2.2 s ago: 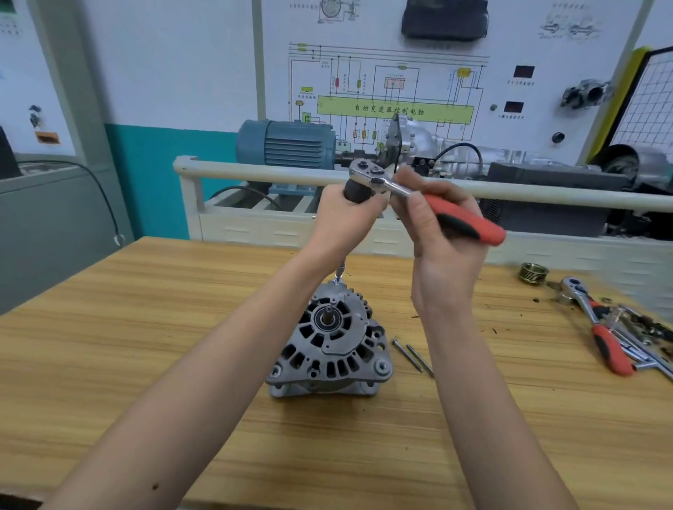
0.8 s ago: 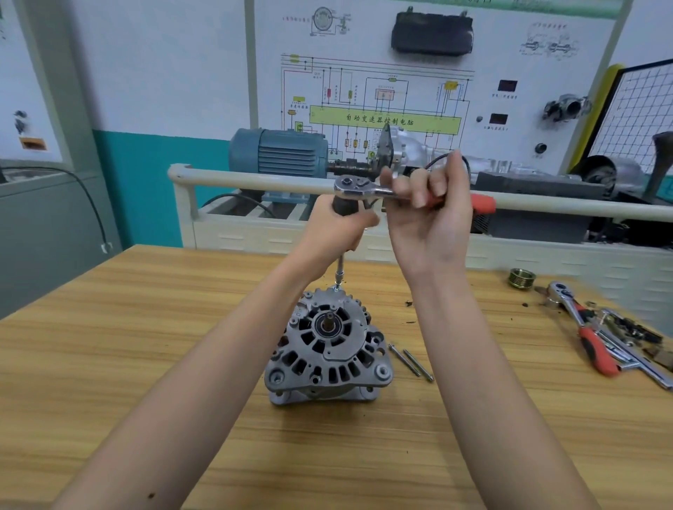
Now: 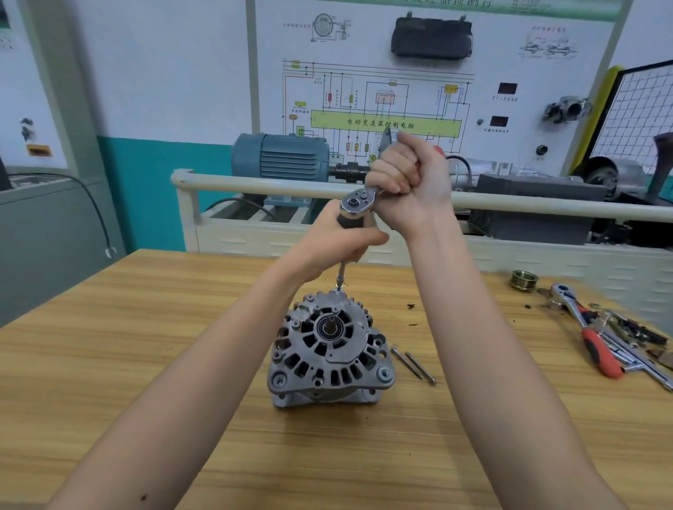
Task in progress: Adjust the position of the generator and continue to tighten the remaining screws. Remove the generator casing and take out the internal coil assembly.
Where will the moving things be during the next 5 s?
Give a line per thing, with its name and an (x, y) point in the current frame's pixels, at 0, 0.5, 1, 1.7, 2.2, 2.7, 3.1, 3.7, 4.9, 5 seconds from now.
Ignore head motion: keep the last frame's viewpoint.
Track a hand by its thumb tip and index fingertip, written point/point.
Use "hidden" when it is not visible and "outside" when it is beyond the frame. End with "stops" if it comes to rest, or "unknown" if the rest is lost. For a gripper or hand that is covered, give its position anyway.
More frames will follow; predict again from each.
red-handled ratchet with socket extension: (364, 200) (360, 197) (366, 205) (291, 258) (293, 280) (284, 282) (234, 266) (411, 250) (476, 356) (475, 356)
long steel bolt: (339, 291) (339, 291) (339, 291) (333, 288) (372, 267) (412, 355) stops
left hand: (383, 239)/(363, 244) (375, 232)/(358, 240) (381, 235)/(365, 242) (308, 286)/(286, 287) (311, 301)/(290, 310) (307, 299)/(279, 311) (257, 277)/(244, 285) (380, 299)/(375, 283) (443, 361)/(438, 360) (444, 367)/(438, 364)
right hand: (396, 138)/(421, 167) (414, 147)/(427, 180) (424, 143)/(434, 177) (331, 286)/(333, 282) (383, 263)/(380, 257) (427, 363)/(424, 356) (424, 338)/(417, 326) (422, 285)/(423, 283) (488, 372)/(495, 369) (490, 372)/(497, 369)

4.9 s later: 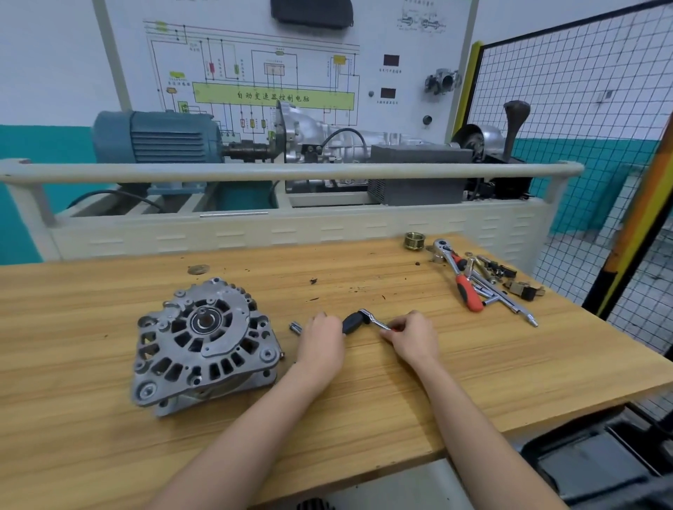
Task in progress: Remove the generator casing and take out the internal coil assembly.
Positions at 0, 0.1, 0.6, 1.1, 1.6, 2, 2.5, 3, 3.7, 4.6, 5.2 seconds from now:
alternator front housing with rotor: (207, 342) (207, 342) (207, 342) (206, 337) (196, 336) (200, 335) (193, 320) (181, 303) (184, 301) (197, 317) (202, 331)
gray alternator rear cover: (214, 392) (214, 392) (214, 392) (215, 393) (214, 390) (227, 387) (211, 378) (206, 348) (201, 346) (179, 374) (173, 382)
copper stator coil ring: hidden hidden hidden hidden hidden hidden (213, 361) (200, 327) (199, 325) (184, 355) (170, 348)
left hand: (338, 328)/(335, 328) (339, 334)/(335, 332) (337, 325)/(349, 313) (171, 321)/(178, 323) (165, 418)/(153, 300) (200, 398)/(160, 308) (182, 375)/(160, 304) (182, 317)/(176, 309) (165, 318)/(167, 311) (171, 323)/(175, 322) (160, 305)/(170, 310)
right hand: (381, 329)/(387, 325) (382, 329)/(389, 325) (325, 290)/(323, 290) (218, 302)/(221, 282) (254, 374)/(239, 290) (235, 320)/(232, 282) (254, 281)/(232, 273) (201, 299)/(209, 265) (187, 296)/(221, 276) (178, 266)/(224, 284) (129, 290)/(167, 291)

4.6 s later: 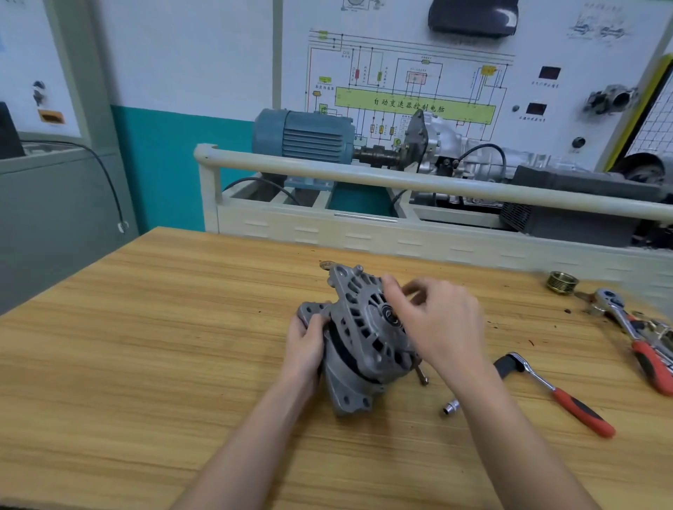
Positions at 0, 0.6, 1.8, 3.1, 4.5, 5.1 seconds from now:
alternator front housing with rotor: (373, 324) (372, 339) (391, 369) (386, 376) (380, 360) (379, 363)
gray alternator rear cover: (339, 373) (329, 379) (377, 291) (371, 299) (362, 292) (363, 293)
copper stator coil ring: (345, 355) (327, 343) (358, 362) (382, 319) (379, 312) (382, 312)
left hand: (325, 317)/(325, 317) (323, 299)/(327, 305) (404, 290)/(391, 299) (360, 304)/(355, 292) (370, 383)/(334, 307) (370, 385)/(331, 306)
right hand: (383, 273)/(398, 295) (307, 281)/(337, 288) (403, 302)/(406, 302) (414, 398)/(407, 303) (388, 306)/(377, 311) (392, 302)/(372, 316)

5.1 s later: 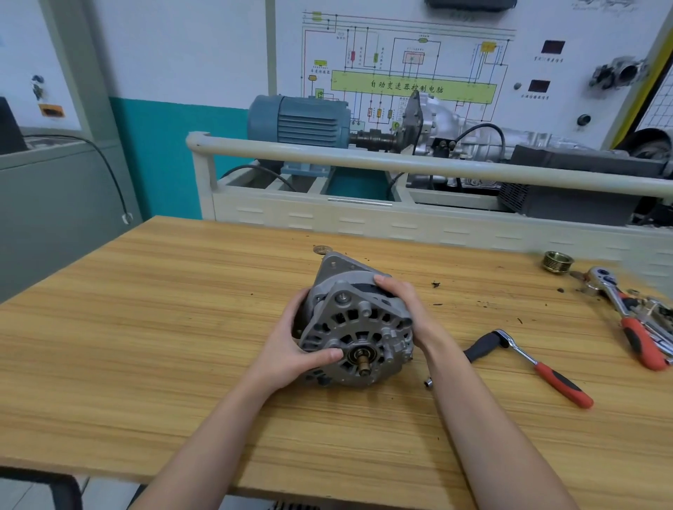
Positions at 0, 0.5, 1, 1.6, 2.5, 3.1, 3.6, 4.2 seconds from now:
alternator front housing with rotor: (357, 336) (352, 335) (349, 335) (344, 335) (353, 384) (358, 387) (354, 373) (354, 373)
gray alternator rear cover: (344, 271) (345, 270) (349, 269) (355, 268) (354, 314) (358, 318) (367, 238) (369, 273)
copper stator coil ring: (360, 288) (359, 288) (360, 288) (358, 289) (347, 351) (359, 355) (363, 339) (363, 339)
left hand: (346, 357)/(315, 286) (337, 351)/(317, 290) (327, 338)/(313, 296) (305, 279)/(339, 294) (290, 278)/(336, 268) (336, 288)/(352, 310) (347, 203)/(354, 205) (368, 252)/(361, 247)
right hand: (372, 279)/(357, 295) (369, 281)/(361, 297) (385, 285)/(366, 295) (376, 290)/(364, 303) (364, 339)/(366, 298) (391, 281)/(378, 291) (414, 224)/(403, 217) (407, 255)/(399, 247)

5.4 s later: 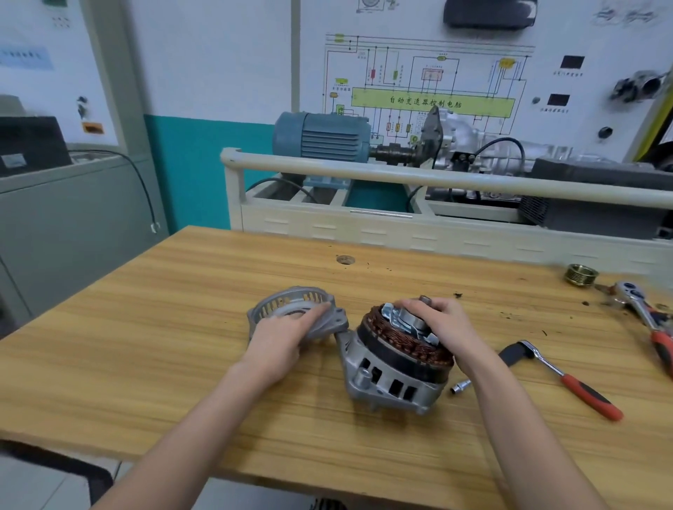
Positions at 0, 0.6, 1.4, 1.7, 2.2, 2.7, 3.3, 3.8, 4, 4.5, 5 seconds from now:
alternator front housing with rotor: (391, 373) (394, 378) (399, 366) (390, 361) (369, 356) (391, 367) stops
copper stator coil ring: (403, 345) (411, 357) (409, 354) (396, 349) (377, 340) (383, 343) (398, 350) (404, 351) (405, 352) (409, 351) (421, 336)
left hand: (294, 331)/(328, 291) (319, 340)/(324, 301) (389, 303)/(387, 322) (371, 300)/(375, 319) (374, 328)/(348, 301) (390, 379)/(360, 297) (405, 403)/(377, 300) (409, 407)/(382, 297) (411, 410)/(385, 297) (407, 406)/(384, 295) (426, 392)/(394, 274)
right hand: (397, 298)/(391, 310) (415, 305)/(404, 319) (447, 312)/(433, 314) (415, 302)/(402, 308) (396, 353)/(386, 300) (397, 380)/(395, 305) (414, 401)/(411, 304) (420, 395)/(420, 297) (422, 396)/(420, 298) (423, 392)/(427, 294) (444, 374)/(440, 280)

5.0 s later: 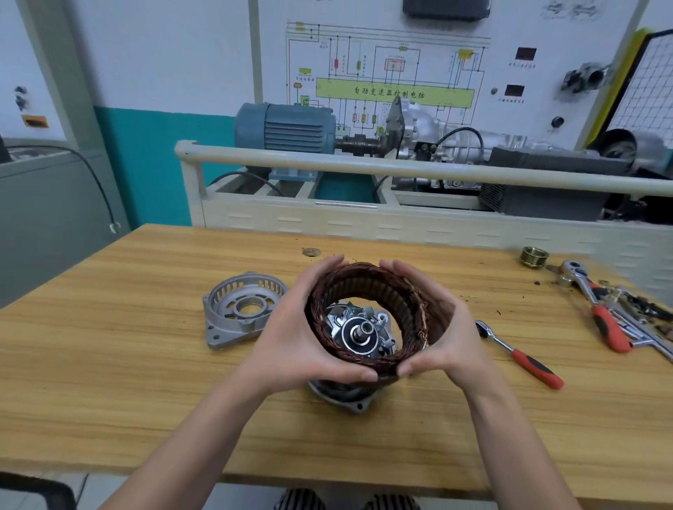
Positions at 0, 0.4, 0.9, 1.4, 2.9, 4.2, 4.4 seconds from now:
copper stator coil ring: (367, 321) (350, 296) (329, 254) (332, 279) stops
left hand: (372, 375)/(342, 262) (363, 335)/(324, 234) (327, 253)/(305, 206) (336, 266)/(321, 252) (311, 311)/(310, 293) (321, 315)/(320, 307) (320, 317)/(322, 309)
right hand: (388, 357)/(389, 266) (373, 317)/(375, 236) (340, 250)/(344, 210) (345, 270)/(345, 255) (362, 307)/(361, 302) (371, 320)/(375, 314) (370, 321)/(374, 313)

